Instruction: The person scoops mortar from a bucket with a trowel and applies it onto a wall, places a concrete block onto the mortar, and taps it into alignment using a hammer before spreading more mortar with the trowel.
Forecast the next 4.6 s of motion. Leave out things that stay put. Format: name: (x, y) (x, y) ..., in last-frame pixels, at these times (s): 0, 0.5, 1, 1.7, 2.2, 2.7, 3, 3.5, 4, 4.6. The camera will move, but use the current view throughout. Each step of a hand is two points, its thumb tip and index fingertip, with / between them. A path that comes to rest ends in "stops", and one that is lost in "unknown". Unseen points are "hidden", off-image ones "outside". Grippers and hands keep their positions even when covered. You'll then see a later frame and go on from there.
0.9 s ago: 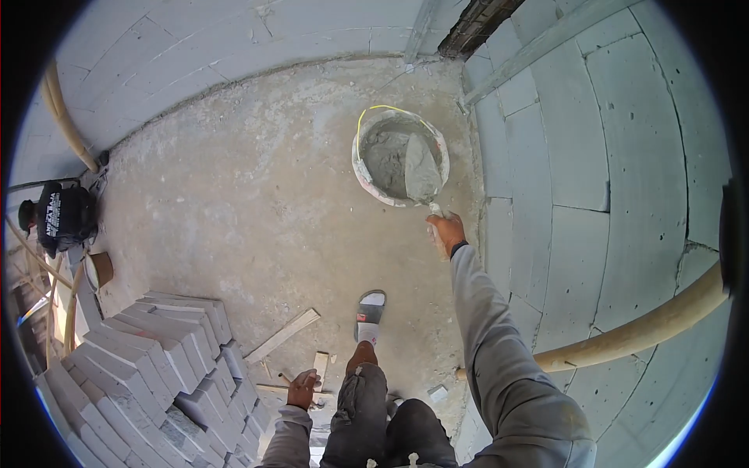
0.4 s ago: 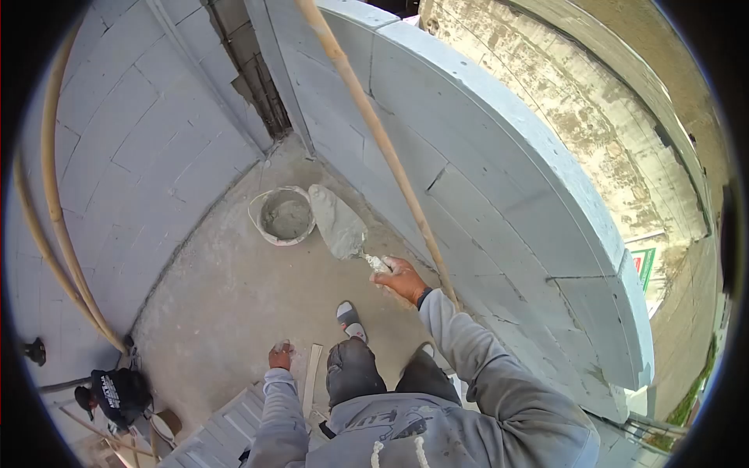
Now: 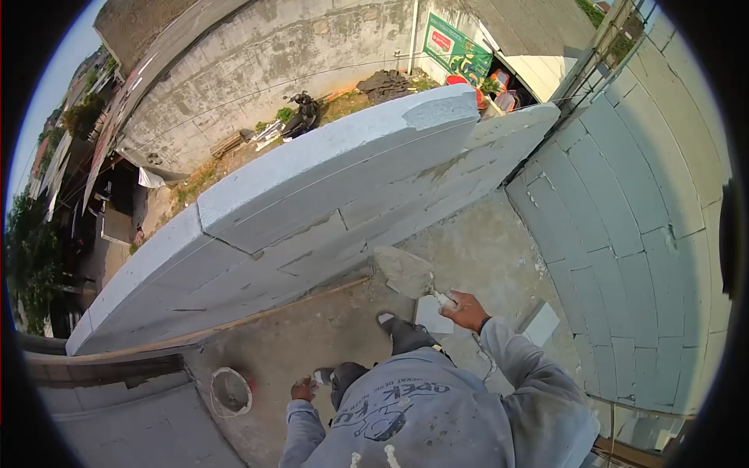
pointed steel trowel: (412, 277) (469, 166) (477, 162) (489, 179) (476, 158) (438, 251) (351, 313) (211, 392) (212, 398) hidden
thin white string line: hidden (317, 151) (317, 151) (317, 151) (317, 151) (317, 151) (317, 151) (317, 151) (317, 151) (341, 156)
left hand: (305, 376)/(307, 376) (303, 332)/(301, 337) (322, 332)/(320, 336) (340, 342)/(341, 344) (357, 351)/(357, 346) (348, 348)/(350, 344) (303, 369)/(306, 369) outside/(305, 467) (248, 370)/(251, 369) (326, 337)/(329, 338)
right hand: (438, 312)/(443, 297) (462, 198)/(474, 191) (471, 200)/(485, 189) (483, 223)/(494, 212) (459, 190)/(472, 183) (437, 288)/(449, 279) (368, 328)/(371, 323) (218, 405)/(226, 398) (439, 372)/(447, 371) (513, 178)/(526, 159)

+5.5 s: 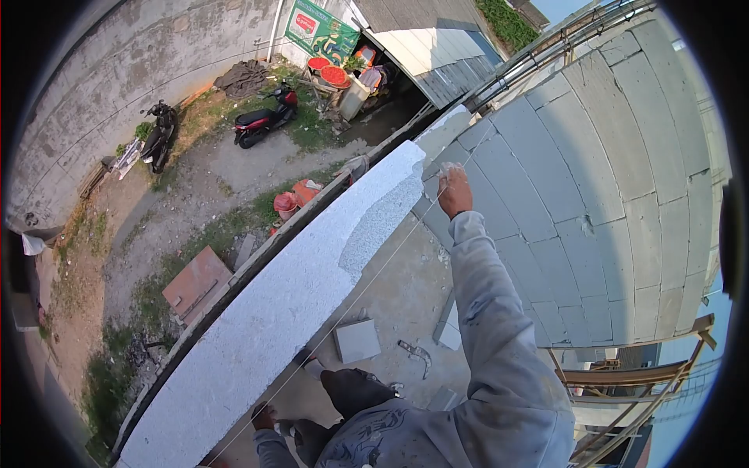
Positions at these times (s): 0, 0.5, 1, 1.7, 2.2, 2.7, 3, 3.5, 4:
thin white string line: (392, 255) (404, 265) (389, 255) (342, 269) hidden hidden hidden hidden hidden
left hand: (265, 404)/(267, 402) (264, 400)/(265, 398) (264, 396)/(269, 396) (239, 417)/(244, 415) (239, 434)/(241, 434) (281, 389)/(278, 387) (369, 375)/(367, 370) (473, 392)/(466, 392) (556, 386)/(551, 384)
right hand: (442, 179)/(444, 167) (485, 141)/(491, 138) (463, 163)/(471, 156) (424, 233)/(429, 206) (395, 417)/(399, 406) outside outside outside outside

